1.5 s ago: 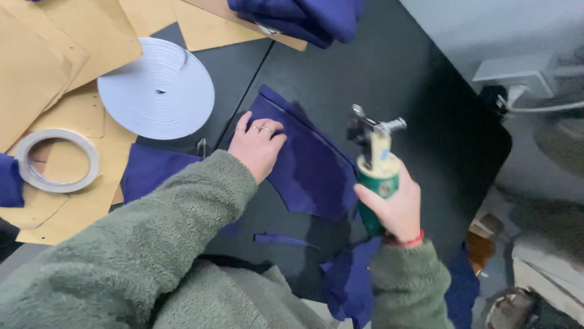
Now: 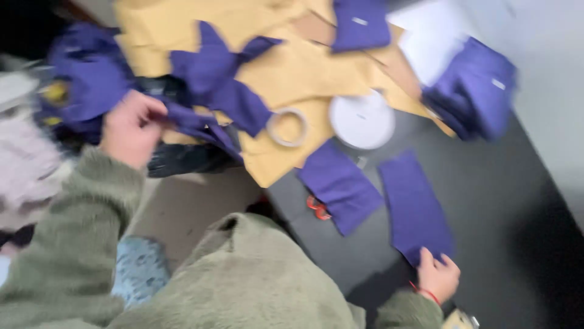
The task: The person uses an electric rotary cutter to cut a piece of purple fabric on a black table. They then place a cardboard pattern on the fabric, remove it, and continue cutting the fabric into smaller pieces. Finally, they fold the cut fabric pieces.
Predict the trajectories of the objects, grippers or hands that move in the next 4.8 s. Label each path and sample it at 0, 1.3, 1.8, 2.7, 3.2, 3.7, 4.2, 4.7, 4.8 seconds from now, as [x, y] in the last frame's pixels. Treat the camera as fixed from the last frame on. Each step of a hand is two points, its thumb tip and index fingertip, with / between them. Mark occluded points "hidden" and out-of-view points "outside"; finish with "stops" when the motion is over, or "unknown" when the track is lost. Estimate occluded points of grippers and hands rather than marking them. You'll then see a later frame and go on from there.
tapered purple fabric panel: [415, 208] [448, 287] outside [415, 274] [410, 263] [401, 250] [380, 282] [377, 280] [376, 281]
purple fabric panel with white sticker: [479, 84] [504, 158] [406, 216] [402, 237] [402, 237] [402, 249] [376, 281] stops
left hand: [169, 120]/[166, 117] [478, 176]/[490, 175] [408, 205]/[419, 185] [413, 219]/[405, 207] [442, 207]/[441, 218] [425, 211]/[436, 191] [383, 273]/[395, 257] [374, 267]/[378, 265] [379, 265]/[382, 263]
right hand: [424, 249]/[441, 255] outside outside outside outside/[393, 312] [370, 313]/[365, 294] outside [364, 298]/[377, 303] [363, 298]/[373, 303]

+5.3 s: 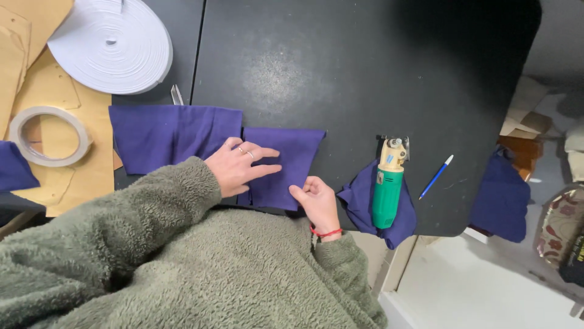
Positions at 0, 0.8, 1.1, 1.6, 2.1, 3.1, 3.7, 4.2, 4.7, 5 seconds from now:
green electric rotary cutter: [389, 184] [389, 184] [389, 184] [389, 184] [389, 184] [389, 184] [389, 184] [407, 180] [457, 224] [451, 214]
tapered purple fabric panel: [281, 167] [282, 135] [281, 127] [280, 128] [285, 123] [262, 172] outside outside stops
purple fabric panel with white sticker: [281, 167] [317, 123] [317, 123] [317, 123] [317, 123] [262, 172] outside outside stops
notched purple fabric offcut: [372, 206] [372, 206] [372, 206] [372, 206] [372, 206] [372, 206] [372, 206] [372, 206] [416, 195] [348, 153]
left hand: [245, 185]/[275, 169] [258, 126]/[264, 124] [263, 146]/[271, 128] [259, 154]/[267, 124] [280, 139]/[294, 119] [259, 157]/[258, 130] outside [332, 184]/[338, 173] [366, 166]/[352, 156] [291, 127]/[282, 115]
right hand: [294, 188]/[302, 185] [330, 175]/[326, 168] [315, 151]/[327, 134] [310, 146]/[316, 141] [314, 145]/[321, 132] [318, 179]/[325, 181] [349, 179]/[357, 173] [371, 186]/[398, 176] [426, 224]/[450, 223] [425, 218]/[449, 216]

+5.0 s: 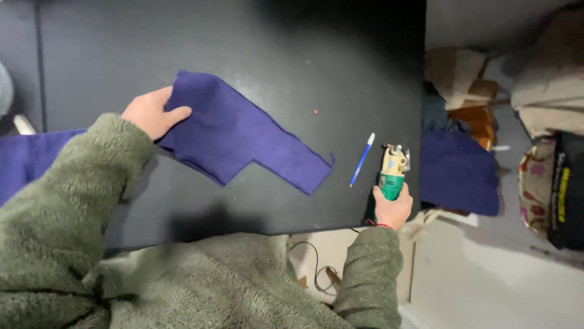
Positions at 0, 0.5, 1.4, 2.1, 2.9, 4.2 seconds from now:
green electric rotary cutter: [392, 181] [364, 183] stops
notched purple fabric offcut: [233, 133] [173, 129] [13, 200] outside outside hidden
rectangular purple fabric offcut: [32, 160] [32, 160] [32, 160] outside outside hidden
left hand: [191, 112]/[184, 101] [145, 117]/[133, 119] [7, 180]/outside outside outside [170, 226]/[179, 212]
right hand: [375, 188]/[399, 182] [305, 100]/[309, 89] [301, 108]/[301, 103] [258, 132]/[251, 132] [248, 152]/[246, 138] [393, 195]/[383, 200]

